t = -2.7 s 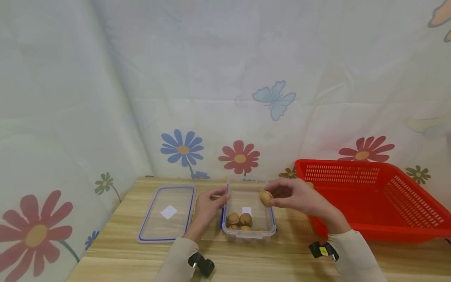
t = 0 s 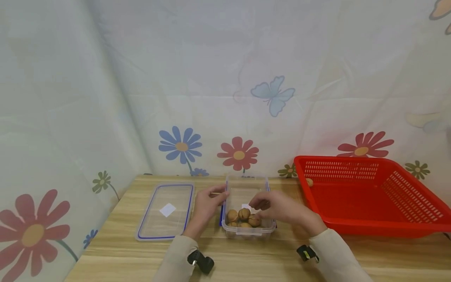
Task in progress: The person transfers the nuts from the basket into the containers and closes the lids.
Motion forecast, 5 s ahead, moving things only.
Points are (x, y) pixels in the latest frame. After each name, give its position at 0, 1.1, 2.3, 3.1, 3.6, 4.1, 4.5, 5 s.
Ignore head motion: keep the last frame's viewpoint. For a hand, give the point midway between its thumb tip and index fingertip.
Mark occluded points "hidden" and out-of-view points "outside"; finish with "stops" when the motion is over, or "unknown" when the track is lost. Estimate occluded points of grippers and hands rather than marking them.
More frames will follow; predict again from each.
right hand: (247, 210) (271, 176) (296, 155) (298, 164) (300, 170) (299, 177) (300, 181) (301, 186)

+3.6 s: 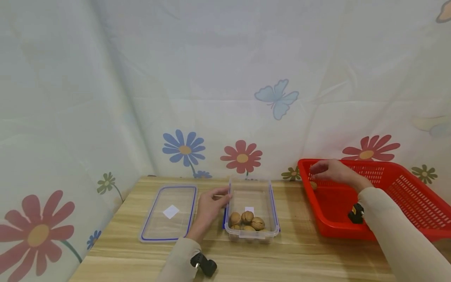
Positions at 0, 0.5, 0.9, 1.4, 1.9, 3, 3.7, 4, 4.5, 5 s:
brown walnut: (313, 186) (313, 186) (314, 187) (315, 191) (316, 182) (304, 159) (282, 172) (273, 177) (259, 184) (247, 192)
right hand: (304, 174) (303, 181) (304, 185) (306, 190) (307, 181) (298, 158) (277, 171) (269, 175) (255, 182) (243, 190)

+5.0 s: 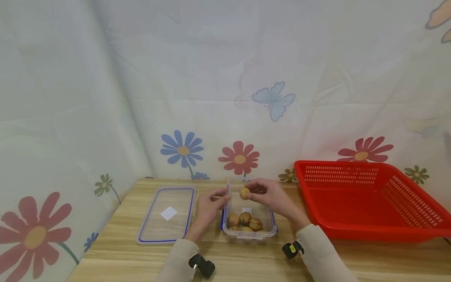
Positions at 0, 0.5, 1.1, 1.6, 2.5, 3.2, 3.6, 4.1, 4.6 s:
brown walnut: (245, 193) (237, 202) (237, 208) stops
left hand: (224, 192) (224, 191) (224, 191) (224, 191) (220, 190) (191, 187) (171, 185) (153, 191) (146, 200)
right hand: (240, 191) (232, 198) (232, 205) (234, 207) (231, 198) (207, 192) (195, 195) (184, 202) (186, 206)

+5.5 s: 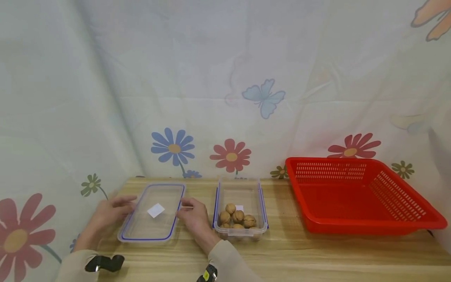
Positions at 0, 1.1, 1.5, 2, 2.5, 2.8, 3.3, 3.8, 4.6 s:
clear plastic lid with blue seal: (155, 211) (165, 190) (183, 186) (211, 184) (231, 182) (239, 180) (243, 179) (243, 169) (241, 168)
left hand: (133, 200) (140, 179) (158, 174) (185, 172) (204, 171) (212, 168) stops
right hand: (175, 205) (189, 183) (208, 178) (233, 177) (253, 174) (260, 171) stops

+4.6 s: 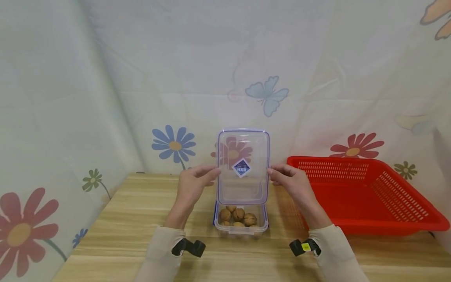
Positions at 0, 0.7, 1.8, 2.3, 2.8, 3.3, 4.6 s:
clear plastic lid with blue seal: (243, 167) (242, 175) (242, 191) (241, 193) (241, 195) (240, 197) (241, 199)
left hand: (215, 168) (215, 167) (218, 181) (218, 183) (217, 185) stops
right hand: (264, 168) (262, 168) (257, 184) (255, 187) (254, 189) (253, 191) (256, 192)

